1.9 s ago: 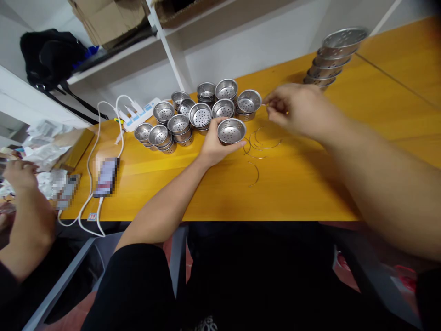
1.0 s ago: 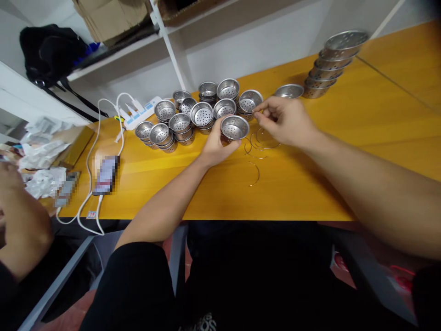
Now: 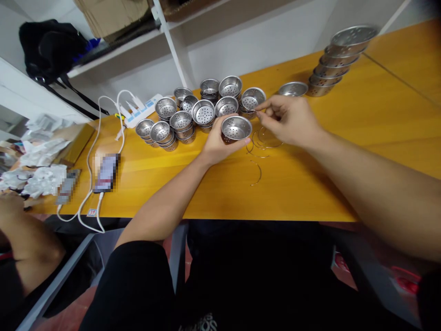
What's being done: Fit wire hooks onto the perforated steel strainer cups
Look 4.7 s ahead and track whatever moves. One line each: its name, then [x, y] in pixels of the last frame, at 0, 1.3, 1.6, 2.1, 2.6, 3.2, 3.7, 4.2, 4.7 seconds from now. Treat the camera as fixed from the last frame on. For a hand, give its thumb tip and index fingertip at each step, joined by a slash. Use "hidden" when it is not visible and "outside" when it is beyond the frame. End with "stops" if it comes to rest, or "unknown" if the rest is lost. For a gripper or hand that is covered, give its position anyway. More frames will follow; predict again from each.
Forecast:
thin curved wire hook: [254, 112] [254, 112] [253, 113] [253, 113] [254, 112] [246, 122] [246, 124] [244, 127] [243, 133]
left hand: [249, 141]/[237, 117] [250, 145]/[236, 119] [246, 140]/[236, 115] [249, 145]/[234, 120] [248, 143]/[236, 117] [254, 145]/[235, 120] [257, 149]/[237, 122] [249, 139]/[235, 121] [250, 143]/[239, 120]
right hand: [248, 115]/[248, 114] [249, 115]/[246, 113] [246, 119]/[249, 117] [246, 121]/[251, 118] [245, 120]/[252, 118] [237, 128]/[245, 127] [244, 131]/[244, 129] [242, 134]/[242, 129] [241, 142]/[250, 133]

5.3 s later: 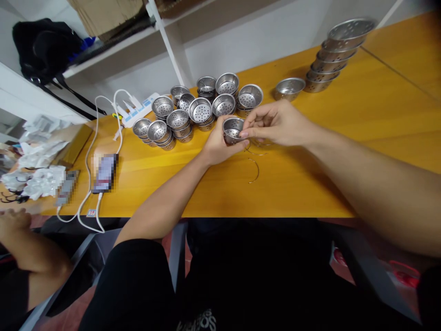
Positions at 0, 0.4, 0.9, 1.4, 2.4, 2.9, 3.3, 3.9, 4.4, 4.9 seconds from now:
perforated steel strainer cup: [234, 130] [231, 126] [232, 127] [234, 125] [215, 106] [176, 98] [176, 112] stops
thin curved wire hook: [238, 133] [237, 126] [236, 129] [241, 124] hidden hidden hidden hidden hidden hidden
left hand: [246, 142]/[236, 118] [244, 134]/[229, 115] [245, 137]/[231, 114] [247, 136]/[231, 114] [228, 120]/[210, 91] [193, 107]/[182, 102] [185, 119]/[177, 115] [250, 146]/[240, 148] [232, 138]/[231, 132] [225, 133]/[224, 128]
right hand: [234, 141]/[244, 134] [239, 133]/[238, 127] [241, 143]/[232, 136] [240, 134]/[242, 126] [243, 125]/[239, 109] [244, 126]/[238, 117] [242, 124]/[237, 120] [264, 104]/[264, 93] [267, 114]/[262, 105] [252, 122]/[245, 118]

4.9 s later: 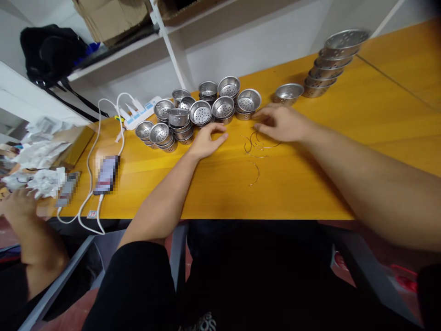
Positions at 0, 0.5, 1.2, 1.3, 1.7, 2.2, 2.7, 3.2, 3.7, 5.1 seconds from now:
perforated steel strainer cup: [289, 94] [289, 94] [287, 94] [289, 91] [281, 81] [222, 123] [225, 123] [226, 127] [227, 128] [221, 129]
thin curved wire hook: hidden hidden hidden hidden hidden hidden [257, 136] [256, 131] [247, 121] [245, 120]
left hand: [226, 135]/[225, 131] [216, 127]/[215, 126] [219, 128]/[218, 127] [220, 128]/[219, 127] [224, 132]/[222, 124] [232, 135]/[219, 113] [232, 135]/[219, 114] [235, 139]/[223, 117] stops
right hand: [252, 126]/[246, 121] [253, 127]/[247, 122] [277, 106]/[277, 95] [279, 109]/[277, 100] [276, 97]/[272, 94] [245, 127]/[241, 126] [265, 141]/[267, 145] [262, 138]/[262, 137] [247, 124]/[247, 125] [241, 123]/[246, 123]

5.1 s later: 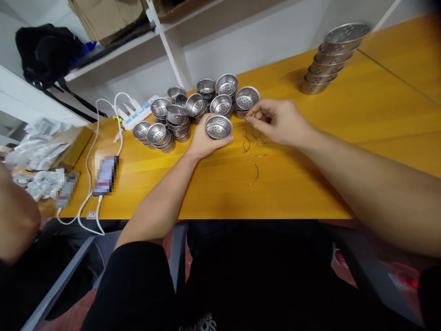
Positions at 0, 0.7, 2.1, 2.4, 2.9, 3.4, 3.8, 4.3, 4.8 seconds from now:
perforated steel strainer cup: [218, 128] [221, 126] [234, 130] [231, 132] [232, 130] [232, 130] [231, 129] [228, 128] [228, 123]
thin curved wire hook: [243, 119] [243, 117] [241, 122] [236, 127] [236, 132] [234, 134] [233, 133] [236, 127] [236, 124]
left hand: [233, 140]/[220, 118] [233, 139]/[220, 113] [247, 148]/[235, 119] [244, 142]/[234, 124] [243, 144]/[235, 121] [244, 144]/[235, 122] [243, 142]/[235, 123] [242, 139]/[230, 119] [240, 140]/[227, 113]
right hand: [240, 122]/[245, 122] [241, 123]/[246, 123] [233, 125]/[237, 124] [229, 129]/[236, 130] [234, 138]/[243, 132] [230, 141]/[242, 132] [230, 140]/[242, 132] [231, 137]/[237, 131] [232, 136]/[235, 127]

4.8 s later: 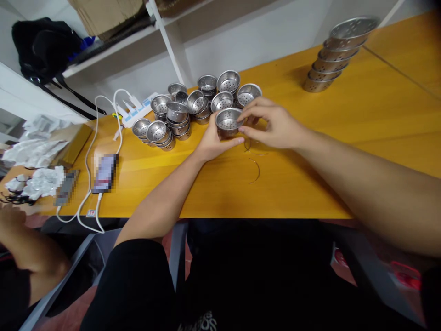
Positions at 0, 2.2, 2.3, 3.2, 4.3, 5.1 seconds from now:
perforated steel strainer cup: [229, 121] [229, 77] stops
perforated steel strainer cup: [353, 29] hidden hidden hidden [230, 123] [227, 124]
left hand: [240, 139]/[228, 111] [240, 139]/[237, 132] [240, 139]/[237, 132] [241, 141]/[237, 123] [238, 136]/[229, 114] [240, 133]/[228, 111]

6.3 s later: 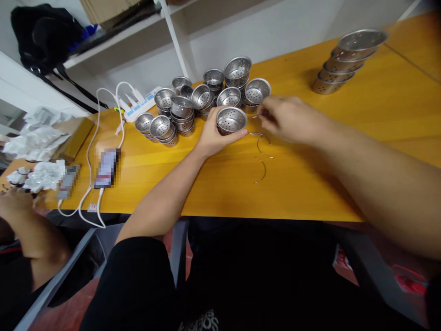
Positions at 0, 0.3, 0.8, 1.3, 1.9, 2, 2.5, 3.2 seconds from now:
perforated steel strainer cup: [231, 121] [231, 122] [238, 125] [239, 126] [236, 127] [237, 127] [237, 126] [234, 122]
thin curved wire hook: [256, 117] [256, 105] [248, 114] [247, 115] [246, 124] [245, 127] [242, 129] [242, 116]
left hand: [243, 135]/[231, 109] [245, 134]/[233, 106] [253, 141]/[242, 108] [256, 141]/[242, 111] [250, 138]/[242, 118] [251, 142]/[243, 117] [254, 140]/[243, 117] [249, 134]/[238, 110]
right hand: [256, 122]/[258, 120] [250, 109]/[253, 112] [241, 114]/[238, 114] [239, 113]/[239, 117] [244, 127]/[248, 127] [243, 126]/[250, 126] [236, 132]/[249, 128] [241, 122]/[240, 116]

